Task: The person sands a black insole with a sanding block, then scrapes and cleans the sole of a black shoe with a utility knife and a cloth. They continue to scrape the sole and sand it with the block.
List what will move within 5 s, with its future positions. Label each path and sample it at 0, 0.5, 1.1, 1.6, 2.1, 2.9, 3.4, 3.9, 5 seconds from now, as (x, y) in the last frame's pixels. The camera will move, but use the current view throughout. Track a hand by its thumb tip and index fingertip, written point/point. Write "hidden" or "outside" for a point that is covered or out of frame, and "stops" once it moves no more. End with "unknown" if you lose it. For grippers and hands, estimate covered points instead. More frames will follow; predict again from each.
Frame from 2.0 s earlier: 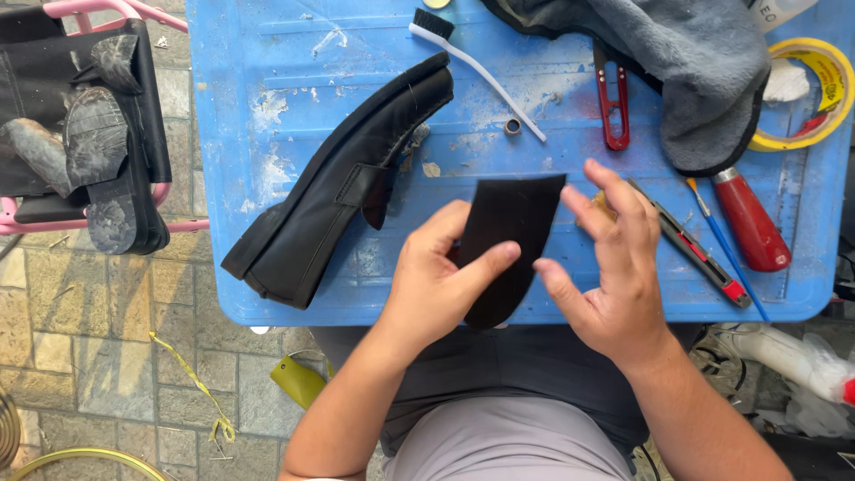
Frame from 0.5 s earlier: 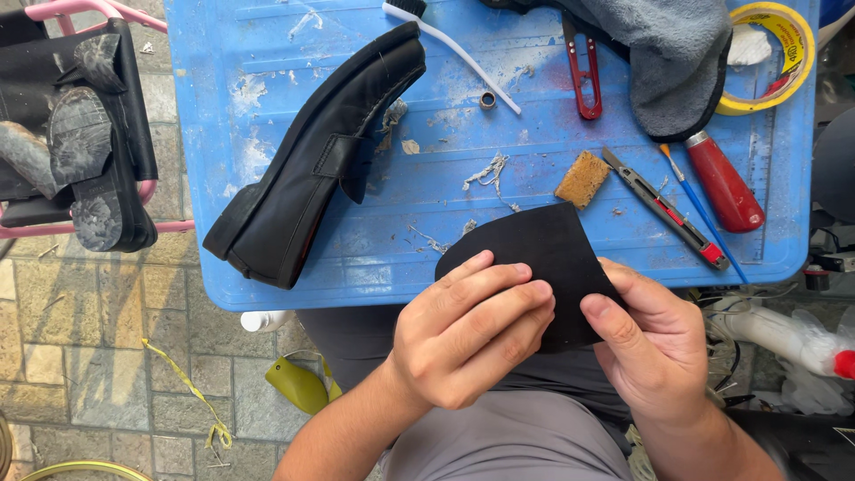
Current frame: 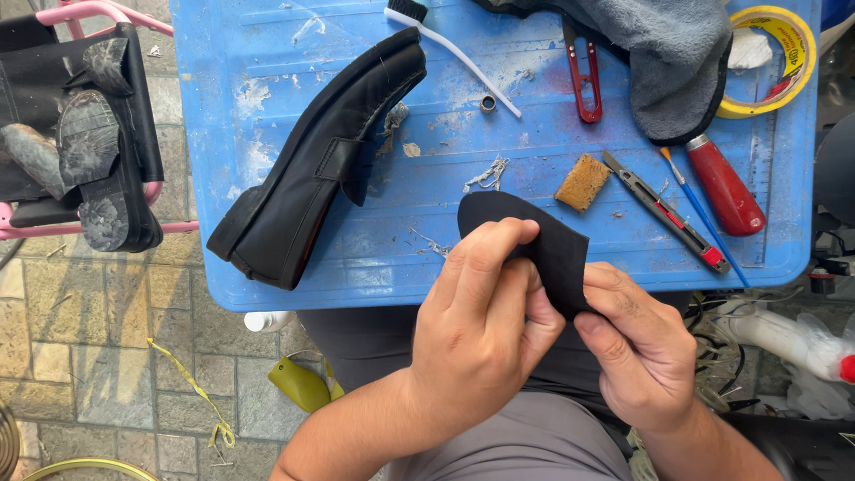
black rubber half-sole: (541, 243) (545, 232) (142, 255) (285, 121) (307, 96) stops
black loafer with dusty sole: (115, 200) (115, 200) (115, 200) (115, 200) (115, 200) (106, 179) (28, 89) (28, 116) (99, 162)
worn gray-black sole piece: (88, 139) (88, 139) (88, 139) (88, 139) (88, 139) (98, 141) (87, 89) outside outside
left hand: (538, 287)/(525, 274) (421, 320)/(427, 328) (120, 315)/(74, 263) (220, 128)/(188, 92) (103, 68)/(71, 67) (155, 182)/(57, 163) (136, 153)/outside (214, 64)/outside (164, 192)/(47, 161)
right hand: (584, 317)/(570, 285) (593, 297)/(600, 243) (495, 164)/(514, 102) outside outside outside outside outside (332, 135)/(264, 43)

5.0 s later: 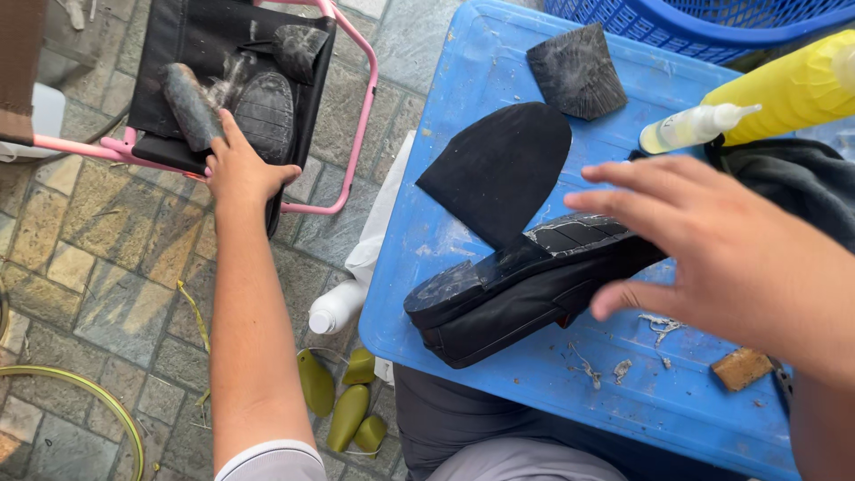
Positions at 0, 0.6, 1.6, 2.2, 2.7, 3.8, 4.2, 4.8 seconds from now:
black loafer with glue residue: (534, 287) (581, 281) (653, 414) (597, 382) (606, 372) (573, 332) (572, 336) (578, 338)
black loafer with dusty sole: (263, 134) (254, 128) (500, 209) (294, 127) (386, 168) stops
black and red utility knife: (783, 383) (783, 383) (783, 383) (783, 383) (783, 383) (658, 360) (660, 359) (673, 361)
left hand: (296, 175)/(211, 107) (285, 181)/(202, 135) (441, 274)/(426, 177) (319, 156)/(250, 137) (585, 463)/(576, 310) (602, 395)/(614, 297) (599, 392)/(607, 294) (614, 386)/(623, 301)
right hand: (598, 294)/(579, 192) (669, 275)/(659, 249) (744, 424)/(760, 422) (677, 363)/(723, 357) (691, 367)/(730, 359) (648, 379)/(667, 354) (642, 371)/(655, 332) (634, 364)/(641, 325)

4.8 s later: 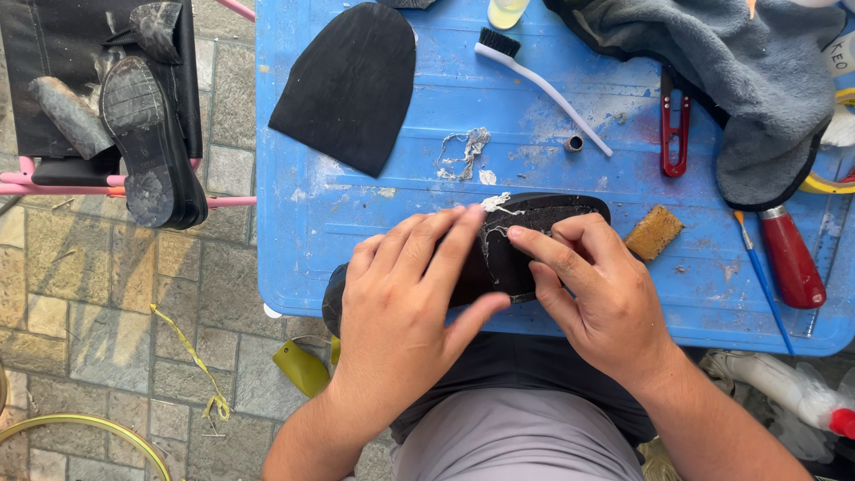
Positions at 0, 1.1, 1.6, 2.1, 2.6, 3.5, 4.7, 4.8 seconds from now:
black loafer with glue residue: (478, 261) (506, 264) (505, 273) (499, 268) (501, 268) (491, 272) (511, 268) (513, 268)
black and red utility knife: (550, 254) (694, 258) (716, 281) stops
wad of white adhesive residue: (496, 203) (512, 213) (502, 225) (516, 227) (512, 222) (504, 204) (515, 216) (515, 212)
left hand: (499, 299)/(473, 207) (512, 224)/(506, 225) (518, 230)/(507, 226) (504, 240)/(510, 217) (506, 221)/(494, 219) (489, 209)/(485, 201) (516, 209)/(525, 195) (517, 216)/(526, 193)
right hand: (532, 270)/(518, 227) (674, 246)/(686, 211) (503, 242)/(515, 227) (520, 221)/(536, 217) (505, 220)/(517, 211) (502, 228)/(519, 204) (524, 210)/(537, 204) (531, 208)/(541, 201)

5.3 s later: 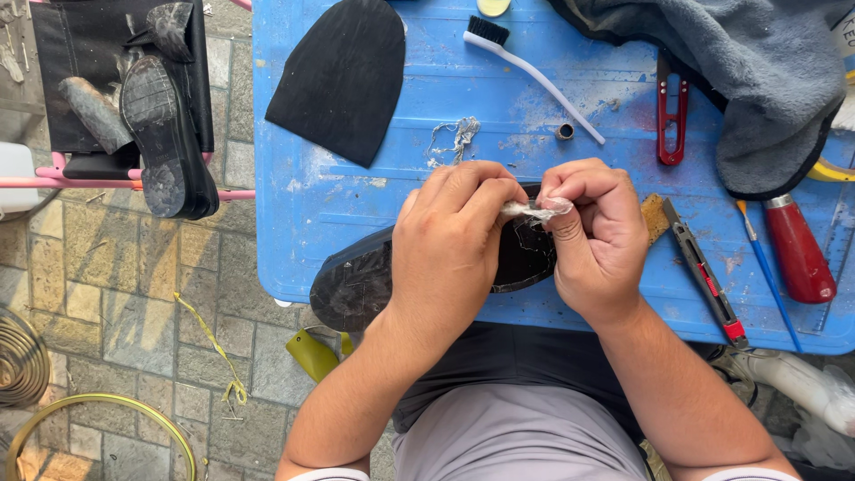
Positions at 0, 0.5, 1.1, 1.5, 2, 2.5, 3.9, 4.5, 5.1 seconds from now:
black loafer with glue residue: (505, 257) (492, 253) (490, 267) (492, 267) (475, 253) (478, 260) (487, 257) (491, 262) (496, 261)
wad of white adhesive residue: (532, 210) (495, 201) (533, 223) (557, 207) (613, 158) (559, 187) (610, 186) (596, 183) (597, 166)
left hand: (510, 205)/(514, 196) (473, 199)/(494, 168) (522, 200)/(527, 196) (557, 197)/(567, 182) (541, 194)/(542, 180) (569, 183)/(570, 170) (554, 193)/(558, 190) (548, 194)/(592, 157) (570, 187)/(569, 177)
right hand: (544, 206)/(558, 199) (524, 190)/(532, 188) (553, 224)/(576, 183) (522, 198)/(543, 185) (587, 177)/(606, 185) (532, 189)/(550, 192) (592, 186)/(604, 198) (571, 186)/(585, 192) (564, 216)/(591, 176)

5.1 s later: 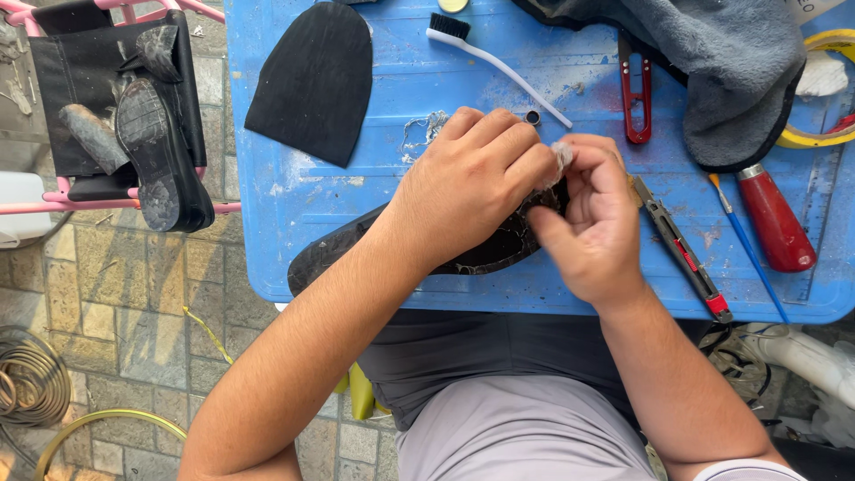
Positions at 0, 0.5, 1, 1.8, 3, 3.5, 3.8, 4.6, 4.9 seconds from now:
black loafer with glue residue: (470, 257) (466, 259) (478, 257) (472, 249) (399, 238) (411, 238) (410, 239) (420, 243) (422, 244)
wad of white adhesive residue: (561, 156) (583, 175) (623, 183) (525, 195) (545, 214) (570, 218) (562, 209) (593, 214) (605, 218)
left hand: (537, 179)/(535, 169) (523, 183)/(545, 148) (548, 189)/(538, 176) (553, 145)/(560, 128) (512, 234)/(505, 212) (527, 238)/(525, 229) (521, 234)/(517, 227) (555, 257)/(547, 239) (557, 253)/(540, 243)
right hand: (533, 207)/(556, 167) (564, 186)/(583, 194) (600, 192)/(621, 198) (531, 220)/(530, 191) (541, 210)/(546, 212) (557, 221)/(571, 216) (552, 214)/(565, 208) (590, 217)/(603, 218) (600, 222)/(612, 218)

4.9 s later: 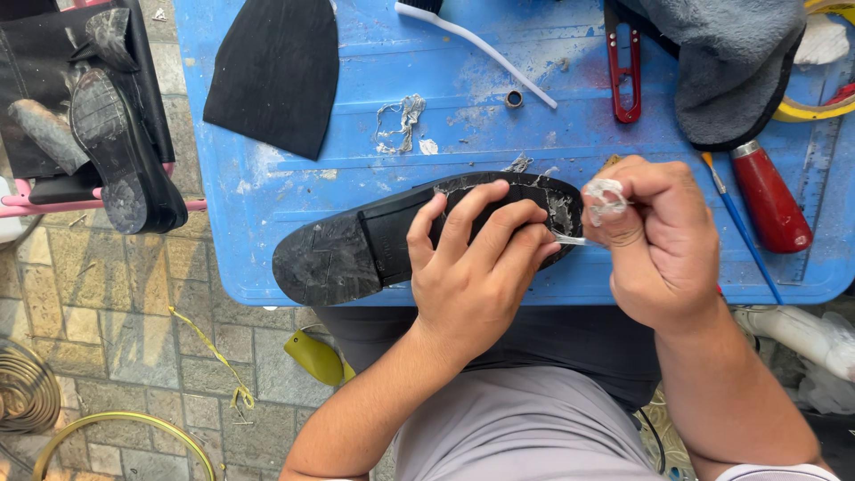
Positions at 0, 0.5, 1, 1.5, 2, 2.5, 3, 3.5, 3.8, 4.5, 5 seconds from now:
black loafer with glue residue: (407, 237) (407, 235) (408, 230) (408, 225) (403, 230) (406, 229) (415, 223) (422, 233) (421, 235) (425, 229) (437, 234)
black and red utility knife: (683, 237) (683, 237) (683, 237) (683, 237) (683, 237) (683, 237) (683, 237) (683, 237) (683, 237) (683, 237) (654, 203)
wad of white adhesive residue: (604, 199) (540, 212) (593, 238) (558, 210) (558, 208) (586, 193) (662, 171) (589, 170) (587, 170) stops
left hand: (553, 239)/(535, 229) (549, 245)/(527, 238) (537, 240)/(541, 224) (518, 229)/(519, 227) (500, 229)/(505, 212) (505, 236)/(507, 209) (522, 243)/(530, 214) (540, 252)/(523, 232) (534, 258)/(520, 223) (464, 246)/(416, 177) (447, 216)/(419, 184)
right hand: (599, 203)/(612, 199) (541, 256)/(551, 209) (566, 251)/(597, 229) (537, 247)/(563, 207) (539, 218)/(560, 199) (564, 208)/(590, 195) (655, 185)/(662, 166) (602, 175)/(636, 159) (556, 202)/(567, 168) (688, 138)/(678, 157) (635, 221)/(658, 176)

